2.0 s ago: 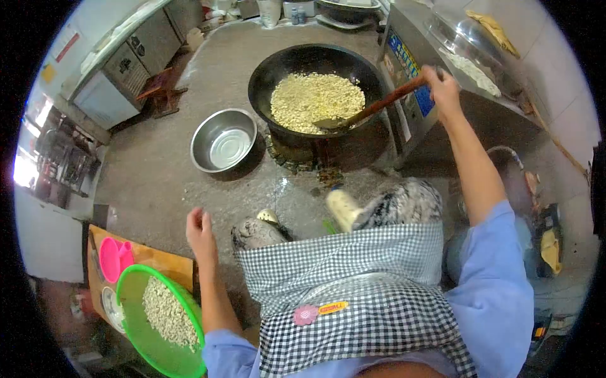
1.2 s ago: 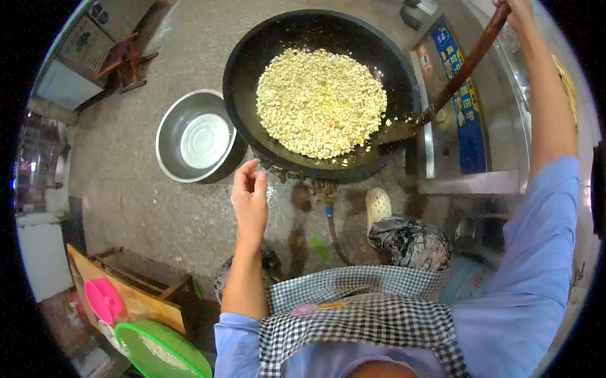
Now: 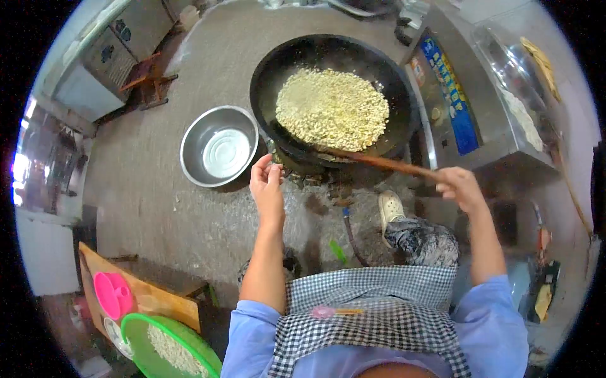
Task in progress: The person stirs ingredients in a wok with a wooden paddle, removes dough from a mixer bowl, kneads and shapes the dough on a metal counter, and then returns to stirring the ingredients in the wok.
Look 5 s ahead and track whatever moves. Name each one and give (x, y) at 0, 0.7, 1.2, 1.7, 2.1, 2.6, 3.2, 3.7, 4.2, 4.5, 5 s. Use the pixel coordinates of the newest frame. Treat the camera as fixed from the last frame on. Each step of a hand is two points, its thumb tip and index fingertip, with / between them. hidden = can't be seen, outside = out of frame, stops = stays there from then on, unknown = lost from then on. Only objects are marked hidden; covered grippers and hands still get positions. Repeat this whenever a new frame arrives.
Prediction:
long wooden-handled metal spatula: (362, 159) (313, 125) (360, 125) (438, 137) (409, 112) (366, 69) (402, 117) (396, 116) (351, 133) (349, 138) (378, 150)
right hand: (446, 172)/(440, 172) (328, 169)/(329, 165) (386, 173)/(384, 165) (505, 143)/(498, 136) (442, 131)/(443, 127) (405, 89)/(402, 82) (462, 91)/(461, 86) (433, 72)/(440, 69) (371, 172)/(373, 167) (359, 179)/(363, 182) (374, 227)/(384, 220)

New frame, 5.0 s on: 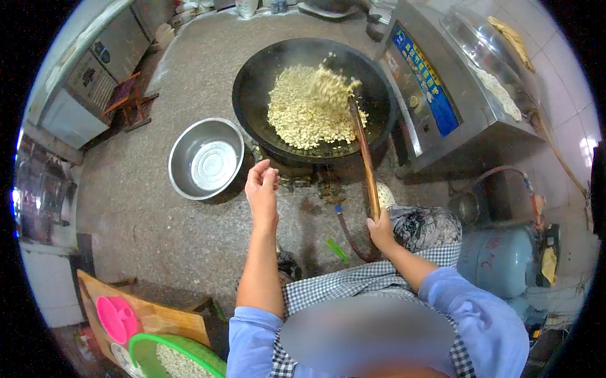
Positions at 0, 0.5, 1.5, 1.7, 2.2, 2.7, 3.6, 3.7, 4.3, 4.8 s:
long wooden-handled metal spatula: (363, 144) (370, 146) (368, 132) stops
left hand: (271, 170)/(269, 162) (286, 173)/(282, 167) (329, 203)/(324, 204) (315, 200)/(311, 205) (319, 206)/(312, 208) (313, 198)/(315, 205) (311, 205)/(305, 195) (310, 205)/(301, 194) (305, 209)/(298, 194) (304, 209)/(298, 195)
right hand: (368, 217)/(377, 210) (379, 203)/(380, 206) (334, 205)/(328, 204) (321, 199)/(318, 204) (326, 195)/(326, 199) (329, 204)/(327, 204) (331, 226)/(331, 234) (340, 230)/(329, 227) (366, 221)/(356, 209) (377, 210)/(369, 190)

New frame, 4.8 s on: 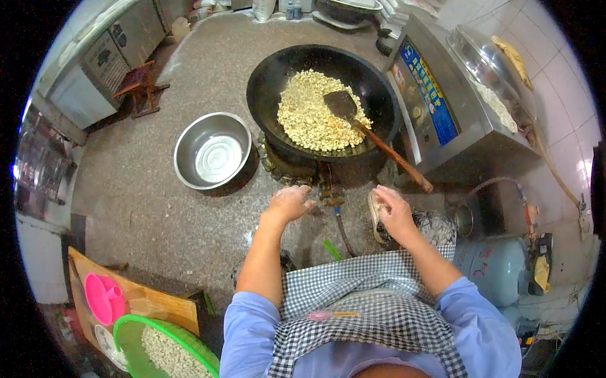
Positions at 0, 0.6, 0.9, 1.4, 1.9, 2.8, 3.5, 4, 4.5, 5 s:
long wooden-handled metal spatula: (378, 141) (374, 138) (373, 133) (375, 133) (395, 131) (331, 140) (326, 140) (354, 145) (384, 139) (411, 105)
right hand: (382, 209)/(377, 190) (410, 186)/(415, 180) (394, 194)/(399, 191) (394, 198)/(401, 188) (457, 126)/(456, 126) (360, 170)/(361, 159) (333, 177)/(335, 178) (368, 216)/(372, 207) (424, 172)/(419, 161) (431, 61)/(429, 56)

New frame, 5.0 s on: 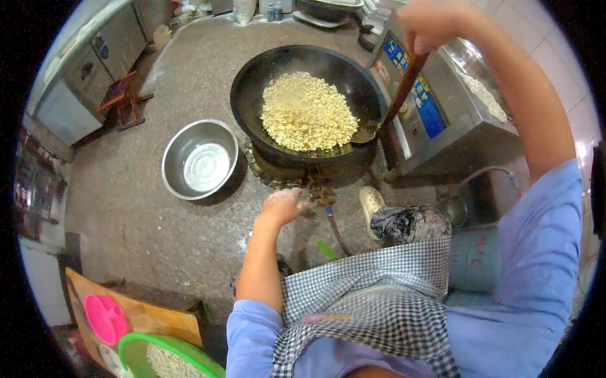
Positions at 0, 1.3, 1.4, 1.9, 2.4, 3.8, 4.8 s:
long wooden-handled metal spatula: (397, 102) (319, 148) (316, 147) (368, 127) (357, 143) (363, 121) (356, 132)
right hand: (417, 58)/(414, 54) (342, 203)/(342, 189) (348, 198)/(350, 178) (415, 166)/(404, 147) (402, 187)/(396, 166) (418, 172)/(408, 148) (388, 173)/(388, 166)

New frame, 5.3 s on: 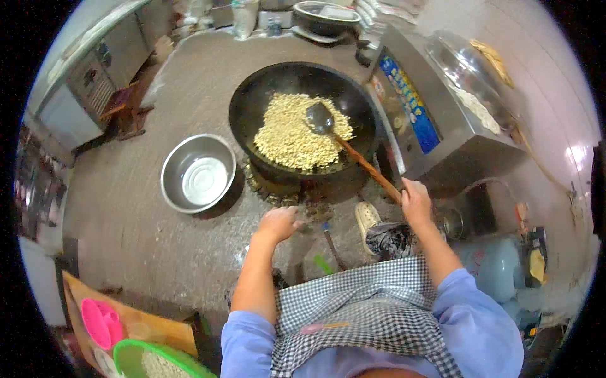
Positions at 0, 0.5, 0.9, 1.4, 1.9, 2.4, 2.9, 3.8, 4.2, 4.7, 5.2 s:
left hand: (302, 223)/(297, 209) (333, 218)/(337, 214) (333, 219)/(334, 218) (331, 217)/(331, 216) (323, 215)/(327, 216) (321, 214)/(323, 214) (326, 222)/(327, 216) (325, 216)/(328, 215) (328, 231)/(326, 220) (319, 230)/(311, 227) (319, 221)/(311, 218)
right hand: (404, 192)/(403, 181) (341, 230)/(338, 224) (339, 224)/(336, 220) (338, 222)/(333, 219) (335, 220)/(329, 218) (328, 232)/(322, 228) (329, 230)/(323, 225) (332, 230)/(325, 223) (316, 252)/(306, 239) (313, 262)/(291, 235) (310, 260)/(289, 232)

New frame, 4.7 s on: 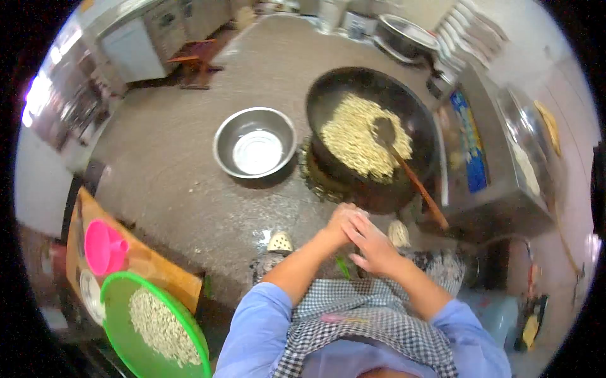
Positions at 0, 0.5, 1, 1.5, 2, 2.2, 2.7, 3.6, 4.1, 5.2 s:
left hand: (364, 230)/(358, 225) (368, 222)/(362, 216) (366, 219)/(363, 214) (363, 219)/(359, 214) (363, 216)/(361, 209) (363, 215)/(362, 208) (362, 216)/(368, 202) (362, 216)/(366, 206) (356, 232)/(355, 221) (353, 234)/(354, 220)

